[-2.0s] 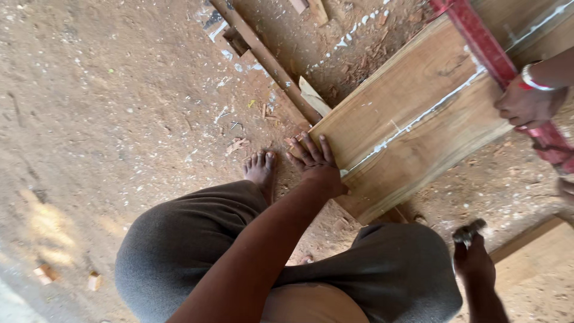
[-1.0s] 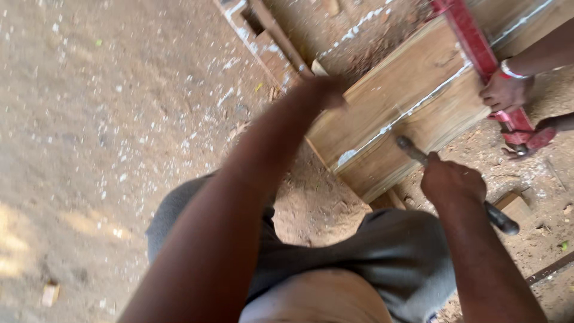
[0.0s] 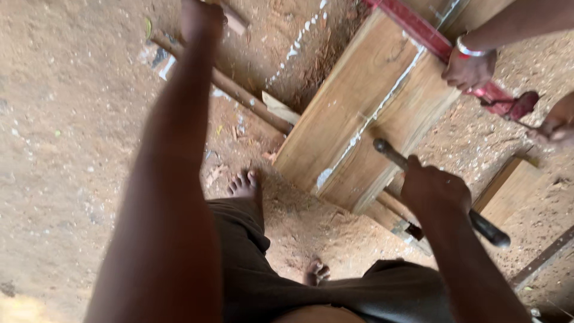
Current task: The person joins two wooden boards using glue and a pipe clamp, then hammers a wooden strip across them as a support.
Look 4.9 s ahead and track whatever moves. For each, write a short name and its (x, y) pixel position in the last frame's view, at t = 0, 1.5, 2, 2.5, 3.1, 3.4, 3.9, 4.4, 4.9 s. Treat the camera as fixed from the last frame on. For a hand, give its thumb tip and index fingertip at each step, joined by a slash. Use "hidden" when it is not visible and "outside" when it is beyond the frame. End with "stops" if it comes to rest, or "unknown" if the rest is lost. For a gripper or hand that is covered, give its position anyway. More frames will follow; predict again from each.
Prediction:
metal ball-peen hammer: (414, 170) (379, 210) (376, 202) (375, 210) (377, 213) (367, 211) (403, 214) (394, 182) (405, 192)
short flat wooden strip: (224, 13) (369, 127) (359, 125) stops
left hand: (216, 7)/(216, 9) (325, 104)/(340, 96) (170, 126)/(173, 127) (189, 154)/(184, 149) (260, 118)/(269, 119) (365, 118)/(358, 118) (372, 123)/(375, 125) (372, 135)/(372, 136) (369, 134)/(371, 135)
right hand: (412, 173)/(417, 171) (381, 226)/(385, 206) (377, 221)/(378, 201) (376, 229)/(376, 209) (375, 229)/(379, 208) (366, 227)/(371, 210) (399, 230)/(405, 212) (394, 207)/(392, 193) (396, 209)/(397, 196)

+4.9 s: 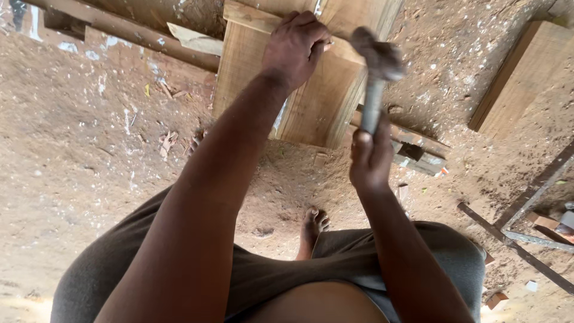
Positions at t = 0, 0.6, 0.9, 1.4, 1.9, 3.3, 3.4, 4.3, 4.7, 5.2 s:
metal ball-peen hammer: (372, 100) (352, 83) (403, 138) (350, 89) (384, 77) (337, 131) (337, 125) (340, 121) (339, 117) (313, 64)
short flat wooden strip: (303, 35) (299, 33) (295, 35) (297, 36) (296, 38) (295, 33) (295, 33) (295, 33) (297, 33) (282, 39)
left hand: (321, 42)/(322, 42) (290, 36)/(288, 29) (290, 43)/(284, 26) (284, 45)/(289, 28) (283, 44)/(284, 25) (224, 8)/(226, 12) (236, 34)/(240, 24) (233, 70)/(243, 56) (280, 21)/(281, 19) (273, 34)/(266, 6)
right hand: (364, 124)/(365, 109) (352, 111)/(354, 109) (376, 148)/(373, 139) (353, 110)/(353, 109) (380, 118)/(371, 114) (338, 152)/(341, 152) (340, 147)/(341, 143) (339, 138)/(337, 141) (340, 138)/(338, 135) (322, 89)/(325, 71)

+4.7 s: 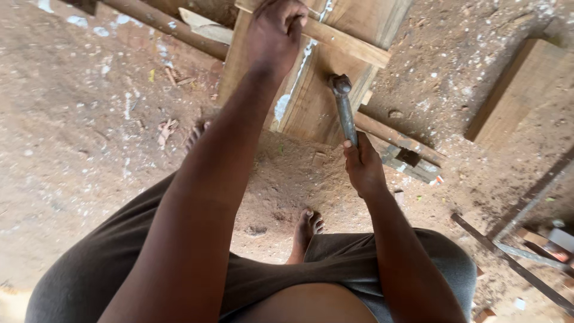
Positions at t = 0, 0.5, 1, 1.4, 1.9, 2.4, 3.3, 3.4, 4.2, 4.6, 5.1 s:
metal ball-peen hammer: (346, 119) (331, 61) (322, 46) (343, 37) (368, 61) (317, 64) (340, 116) (339, 117) (332, 148) (351, 165) (399, 161)
short flat wooden strip: (314, 29) (304, 33) (300, 38) (302, 33) (302, 33) (297, 32) (304, 29) (304, 29) (304, 29) (304, 29) (308, 42)
left hand: (299, 14)/(301, 12) (290, 27)/outside (285, 28)/outside (280, 40)/outside (276, 60)/(242, 2) (267, 58)/(236, 2) (116, 47)/(89, 20) (102, 57)/(78, 34) (120, 91)/(119, 84) (316, 58)/(314, 56) (374, 68)/(374, 66)
right hand: (346, 140)/(343, 138) (338, 88)/(342, 70) (332, 78)/(335, 53) (355, 85)/(354, 56) (337, 89)/(349, 52) (327, 81)/(332, 80) (352, 141)/(356, 116) (351, 139)/(355, 115) (337, 173)/(345, 144) (346, 176)/(346, 166) (395, 178)/(390, 167)

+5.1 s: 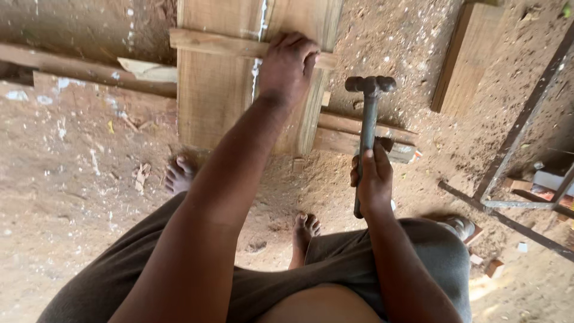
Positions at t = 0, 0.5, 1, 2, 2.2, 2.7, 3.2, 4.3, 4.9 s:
metal ball-peen hammer: (368, 135) (359, 108) (358, 97) (366, 110) (408, 134) (409, 96) (467, 91) (387, 91) (390, 98)
short flat wooden strip: (253, 49) (250, 49) (247, 46) (249, 51) (247, 51) (247, 45) (247, 50) (244, 48) (243, 41)
left hand: (316, 55)/(316, 53) (313, 60)/(311, 60) (312, 61)/(310, 59) (296, 107)/(281, 14) (294, 108)/(280, 17) (293, 102)/(279, 12) (291, 107)/(279, 19) (289, 104)/(275, 14) (285, 98)/(272, 6)
right hand: (368, 151)/(362, 142) (355, 131)/(355, 127) (358, 124)/(359, 114) (361, 134)/(352, 132) (358, 138)/(351, 134) (401, 122)/(393, 109) (414, 115)/(412, 100) (387, 110)/(368, 113) (368, 115)/(366, 104)

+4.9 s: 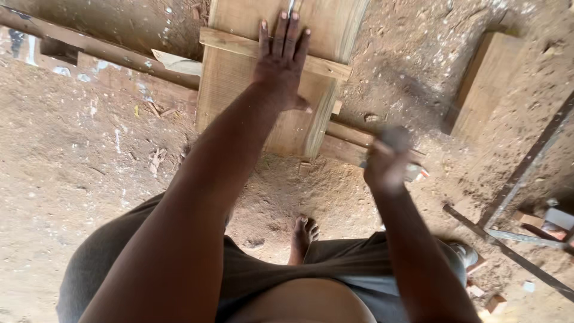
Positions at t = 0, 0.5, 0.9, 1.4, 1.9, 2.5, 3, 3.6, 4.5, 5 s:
metal ball-peen hammer: (402, 121) (359, 88) (343, 115) (324, 109) (340, 124) (349, 129) (292, 106) (243, 70) (258, 51) outside
short flat wooden strip: (274, 54) (249, 50) (256, 56) (256, 56) (256, 56) (256, 56) (262, 58) (261, 56) (254, 60) (260, 55)
left hand: (304, 110)/(304, 27) (293, 105)/(288, 22) unknown
right hand: (380, 134)/(378, 124) (366, 123)/(369, 102) (356, 124)/(354, 107) (335, 127)/(342, 112) (351, 143)/(360, 131) (353, 157)/(366, 139) (292, 131)/(294, 116) (250, 94)/(255, 72) (260, 96)/(263, 69) (276, 42)/(282, 6)

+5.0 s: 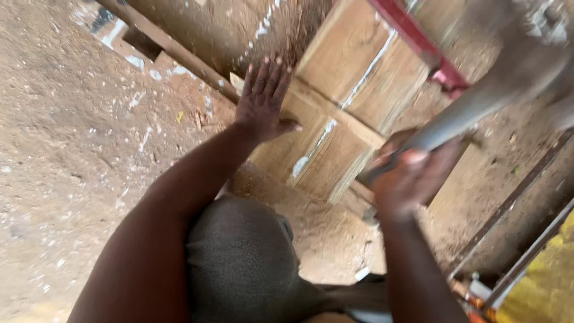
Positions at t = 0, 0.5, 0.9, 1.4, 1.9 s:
metal ball-peen hammer: (453, 121) (389, 118) (378, 133) (349, 151) (400, 215)
short flat wooden strip: (335, 113) (335, 117) (332, 116) (333, 116) (346, 123)
left hand: (301, 129)/(287, 71) (301, 130)/(289, 71) (297, 129)/(285, 71) (296, 126)/(287, 62) (308, 130)/(304, 69)
right hand: (413, 144)/(415, 117) (360, 145)/(366, 133) (361, 150)/(361, 140) (346, 166)/(347, 158) (433, 258)/(439, 248)

